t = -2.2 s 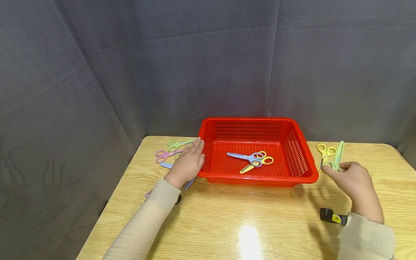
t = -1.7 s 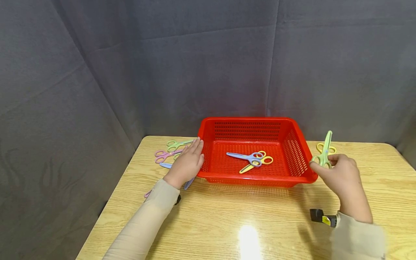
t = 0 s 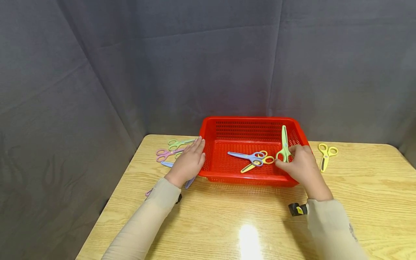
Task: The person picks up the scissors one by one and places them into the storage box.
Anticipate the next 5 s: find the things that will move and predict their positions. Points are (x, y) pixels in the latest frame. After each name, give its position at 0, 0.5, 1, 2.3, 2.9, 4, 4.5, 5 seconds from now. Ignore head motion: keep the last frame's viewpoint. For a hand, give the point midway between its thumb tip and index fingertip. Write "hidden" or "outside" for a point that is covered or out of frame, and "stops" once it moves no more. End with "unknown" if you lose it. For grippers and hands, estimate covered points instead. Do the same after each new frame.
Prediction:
light green scissors: (285, 147) (279, 150) (276, 159) (275, 165) stops
right hand: (279, 155) (274, 162) (272, 168) (270, 171) (267, 168) (268, 158) (277, 149) (298, 138)

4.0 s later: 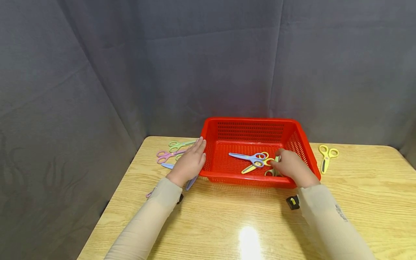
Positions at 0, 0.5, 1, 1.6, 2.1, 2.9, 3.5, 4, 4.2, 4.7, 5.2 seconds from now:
yellow scissors: (326, 157) (326, 157) (326, 157) (326, 157) (325, 158) (323, 157) (320, 156) (320, 157) (320, 157) (326, 153) (329, 147)
right hand: (270, 159) (278, 150) (299, 139) (316, 145) (321, 148) (316, 154) (310, 156) (309, 157) (309, 157) (315, 152) (317, 144)

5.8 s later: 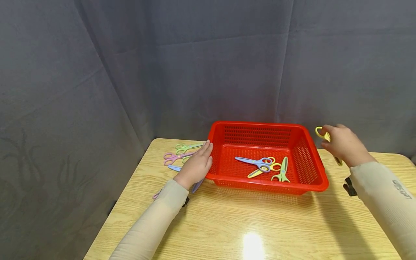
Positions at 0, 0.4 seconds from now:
yellow scissors: (330, 142) (316, 137)
right hand: (315, 139) (303, 134)

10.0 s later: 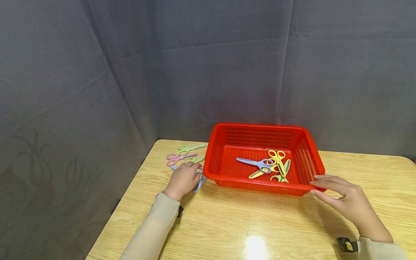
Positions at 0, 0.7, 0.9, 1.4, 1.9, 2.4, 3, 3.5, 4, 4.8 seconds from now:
light blue scissors: (177, 168) (181, 169) (182, 170) (183, 170) (182, 168) (183, 164) (184, 156) (185, 150) (199, 143) (218, 149)
left hand: (202, 168) (200, 174) (199, 175) (200, 173) (198, 172) (199, 166) (200, 159) (201, 152) (211, 151) (228, 157)

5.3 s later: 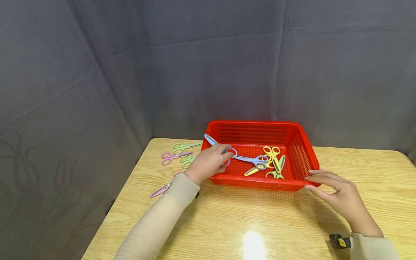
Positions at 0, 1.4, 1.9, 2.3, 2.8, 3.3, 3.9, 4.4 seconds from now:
light blue scissors: (220, 148) (223, 154) (225, 157) stops
left hand: (230, 159) (231, 167) (226, 168) (227, 167) (228, 155) (220, 145) (200, 147) (192, 158)

